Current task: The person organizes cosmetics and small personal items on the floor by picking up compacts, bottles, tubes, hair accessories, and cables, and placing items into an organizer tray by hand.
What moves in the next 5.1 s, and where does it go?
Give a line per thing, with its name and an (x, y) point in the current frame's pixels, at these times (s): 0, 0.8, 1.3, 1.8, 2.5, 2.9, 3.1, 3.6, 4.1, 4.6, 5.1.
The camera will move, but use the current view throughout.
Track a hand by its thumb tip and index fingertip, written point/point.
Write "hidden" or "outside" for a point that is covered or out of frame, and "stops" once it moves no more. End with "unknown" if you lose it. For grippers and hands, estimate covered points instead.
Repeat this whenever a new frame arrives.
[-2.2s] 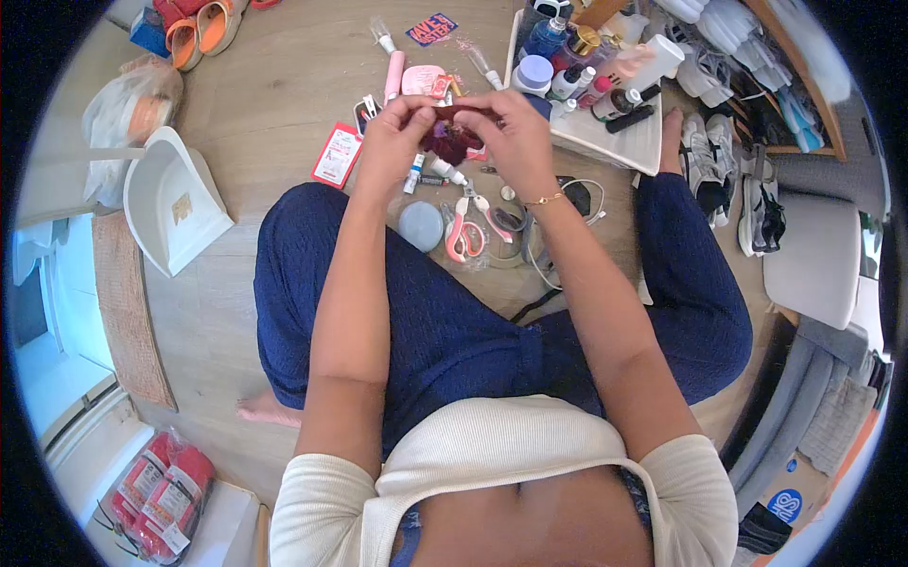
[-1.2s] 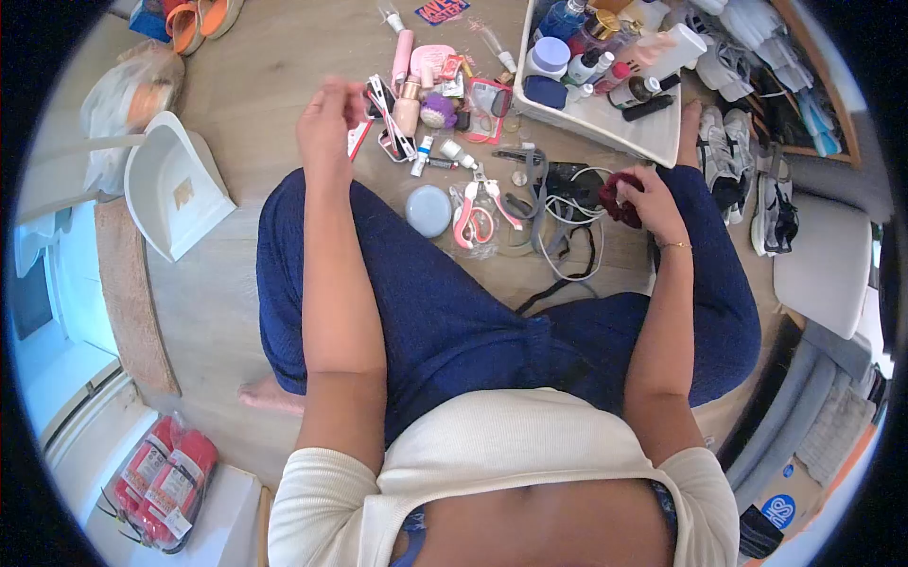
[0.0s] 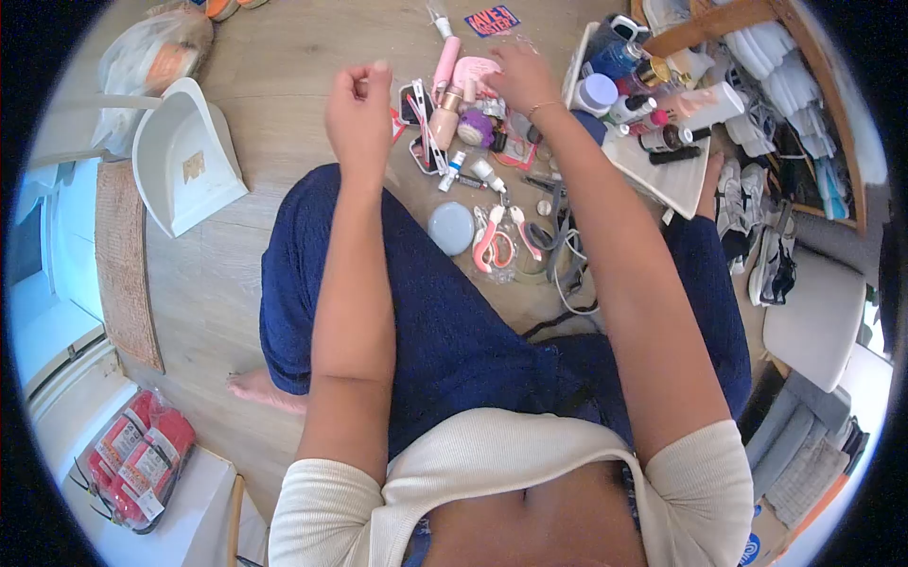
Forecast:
pink powder compact: (477, 74) (475, 87) (466, 93) (488, 103) (456, 103) (466, 111) (474, 117) (503, 112) (494, 130) (491, 123) (502, 117)
left hand: (388, 71)/(383, 75) (449, 87)/(446, 97) (447, 88)/(448, 83) (418, 71)/(439, 80) (399, 74)/(470, 61) (417, 66)/(467, 50) (436, 63)/(465, 48) (484, 84)/(485, 93) (468, 84)/(509, 92) (461, 84)/(497, 77) (458, 76)/(498, 58)
right hand: (487, 72)/(493, 48) (491, 103)/(485, 75) (520, 167)/(512, 137) (493, 115)/(510, 80) (528, 130)/(536, 105) (492, 136)/(532, 65) (477, 143)/(483, 69) (513, 103)/(517, 96) (517, 112)/(530, 81) (511, 118)/(509, 84) (555, 102)/(558, 68)

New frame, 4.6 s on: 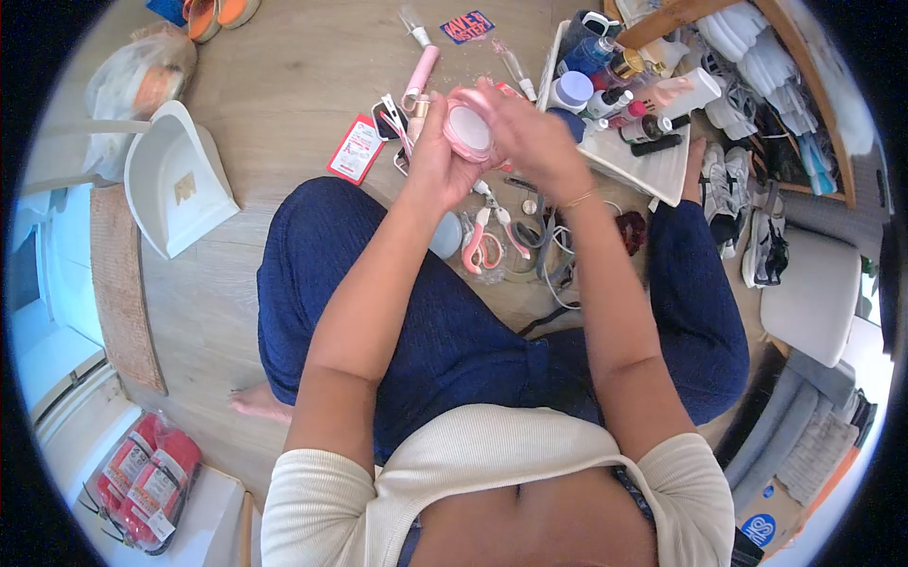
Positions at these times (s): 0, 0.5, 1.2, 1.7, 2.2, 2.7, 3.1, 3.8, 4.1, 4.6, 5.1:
pink powder compact: (470, 128) (481, 121) (487, 126) (487, 126) (472, 121) (510, 139) (537, 166) (440, 120) (335, 139) (424, 150) (368, 125)
pink tube with loop: (421, 72) (421, 72) (421, 72) (421, 72) (421, 72) (421, 72) (421, 72) (421, 72) (410, 92) (418, 58) (374, 94)
left hand: (437, 92)/(473, 82) (433, 84)/(471, 64) (448, 89)/(470, 71) (447, 90)/(472, 69) (427, 88)/(469, 68) (517, 134)/(521, 75) (512, 130)/(511, 139) (422, 91)/(436, 89) (313, 90)/(333, 83) (423, 85)/(419, 81) (332, 67)/(358, 76)
right hand: (488, 121)/(483, 88) (528, 102)/(529, 69) (504, 139)/(552, 66) (525, 118)/(543, 76) (482, 171)/(480, 124) (522, 153)/(561, 104) (571, 143)/(552, 145) (482, 86)/(477, 82) (414, 76)/(403, 71) (415, 70)/(419, 75) (504, 65)/(515, 55)

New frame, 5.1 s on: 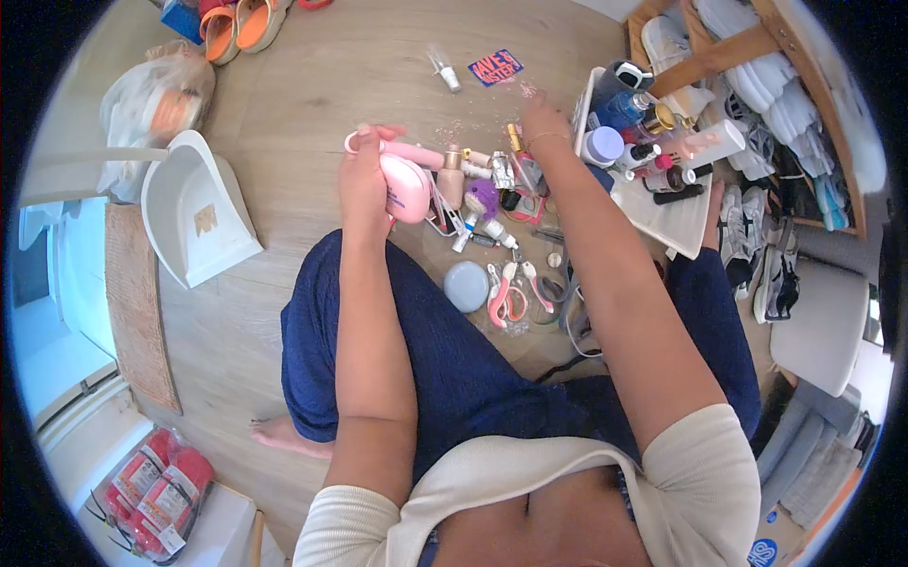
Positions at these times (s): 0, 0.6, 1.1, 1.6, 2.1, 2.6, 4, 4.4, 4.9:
pink powder compact: (403, 189) (418, 189) (431, 209) (476, 236) (468, 225) (492, 238) stops
pink tube with loop: (407, 152) (432, 160) (453, 181) (496, 215) (487, 204) (510, 221) stops
clear spray bottle: hidden hidden (705, 134) (673, 184) (648, 211) (648, 211) (646, 185) (653, 181) (653, 181)
clear spray bottle: (443, 68) (441, 63) (755, 150) (721, 169) (698, 182) (663, 197) hidden (652, 203) (648, 206)
left hand: (364, 124)/(392, 133) (395, 125)/(410, 135) (429, 142)/(440, 154) (489, 172)/(493, 185) (478, 162)/(487, 178) (510, 178)/(512, 195) stops
right hand: (533, 111)/(544, 99) (436, 82)/(460, 72) (737, 149)/(736, 126) (670, 195)/(681, 180) (696, 186)/(710, 180) (660, 205)/(667, 189) (652, 193)/(660, 175) (674, 207)/(683, 178) (648, 214)/(657, 201)

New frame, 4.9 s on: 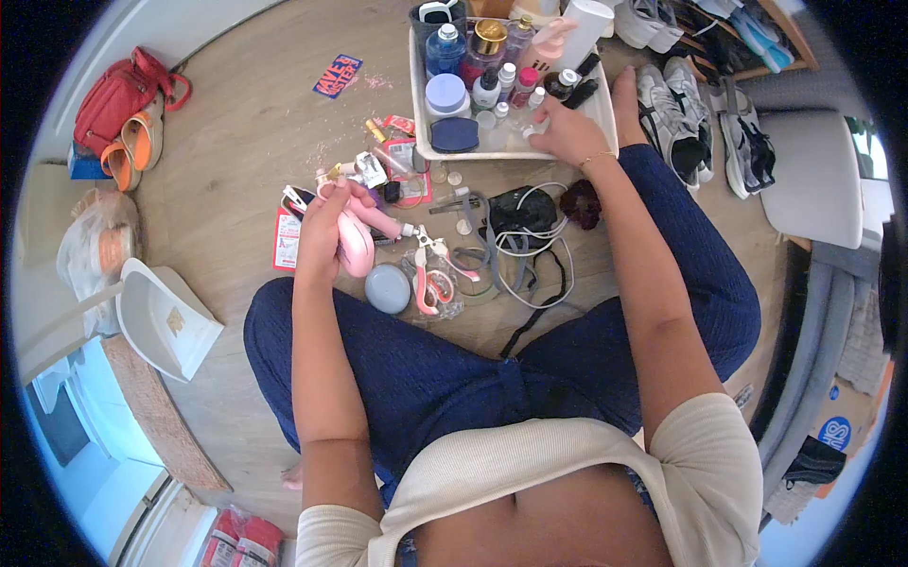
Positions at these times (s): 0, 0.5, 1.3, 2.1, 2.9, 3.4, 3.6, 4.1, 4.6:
pink powder compact: (355, 244) (355, 244) (318, 242) (280, 260) (371, 274) (366, 248) (365, 244) (370, 242) (401, 215)
pink tube with loop: (372, 217) (372, 216) (338, 206) (301, 218) (405, 218) (604, 104) (584, 108) stops
clear spray bottle: (532, 129) (521, 100) hidden (542, 102) stops
left hand: (343, 180)/(361, 193) (343, 180)/(360, 193) (296, 181)/(317, 189) (246, 211)/(268, 209) (356, 197)/(380, 160) (352, 185)/(385, 188) (354, 182)/(386, 185) (357, 179)/(390, 183) (342, 180)/(383, 171)
right hand: (536, 137)/(543, 119) (533, 105)/(523, 88) (484, 176)/(490, 167) (466, 214)/(409, 175) (416, 243)/(405, 169) (599, 111)/(611, 103) (590, 110)/(604, 91) (592, 117)/(610, 82) (452, 205)/(446, 172)

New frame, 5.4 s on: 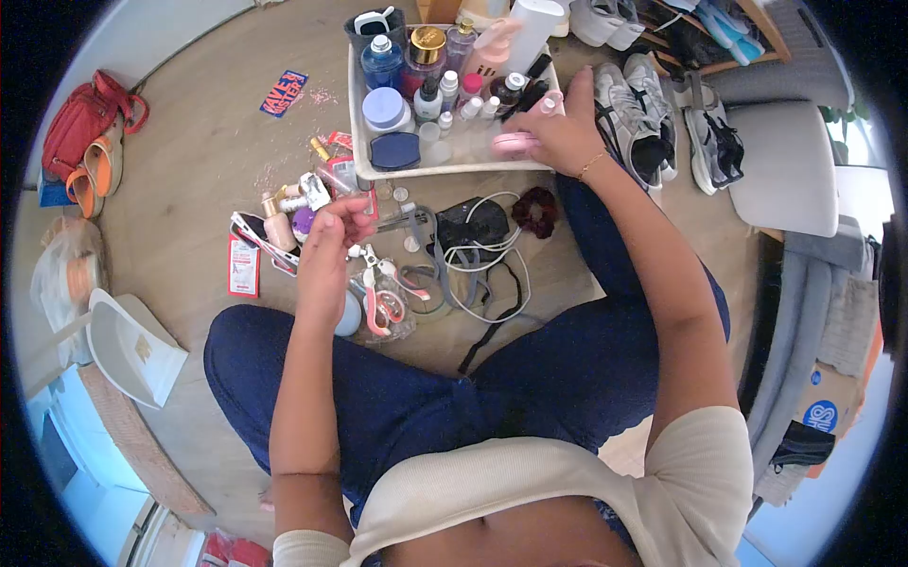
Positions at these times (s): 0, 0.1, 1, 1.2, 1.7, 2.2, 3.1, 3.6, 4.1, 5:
red-bordered card: (244, 265) (244, 265) (244, 265) (244, 265) (244, 265) (244, 265) (243, 265) (215, 244) (465, 126) (563, 57)
left hand: (329, 212)/(362, 203) (326, 207)/(357, 199) (411, 202)/(405, 157) (399, 226)/(398, 186) (307, 227)/(308, 212) (96, 363)/(103, 359) (228, 271)/(210, 271) (206, 268)/(201, 265) (303, 243)/(295, 234) (273, 226)/(289, 231)
right hand: (522, 140)/(518, 126) (522, 149)/(518, 145) (492, 195)/(446, 173) (443, 235)/(403, 210) (410, 284)/(364, 270) (457, 268)/(418, 244) (446, 268)/(410, 260) (387, 257)/(379, 240) (519, 124)/(513, 109) (579, 53)/(586, 50)

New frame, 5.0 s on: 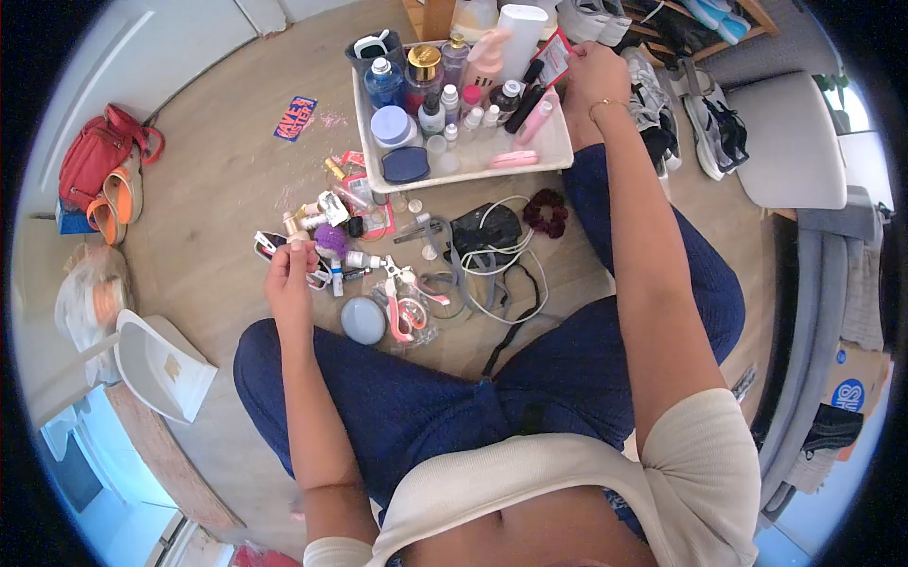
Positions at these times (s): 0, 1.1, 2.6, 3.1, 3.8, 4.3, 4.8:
beige foundation bottle: (294, 228) (294, 228) (294, 250) (314, 254) (515, 128) (508, 132) (477, 149)
white-framed sunglasses: (284, 255) (284, 255) (251, 254) (262, 257) stops
small white cosmetic tube: (314, 220) (314, 220) hidden hidden (321, 249) (312, 229) hidden
left hand: (296, 241)/(310, 245) (231, 261)/(237, 265) (313, 268)/(290, 238) (332, 277)/(309, 239) (308, 255)/(307, 248) (299, 250)/(298, 244) (329, 249)/(310, 237)
right hand: (568, 54)/(575, 50) (401, 208)/(392, 203) (309, 240)/(300, 233) (326, 266)/(321, 232) (521, 117)/(534, 105) (508, 128)/(525, 109) (390, 273)/(380, 260)

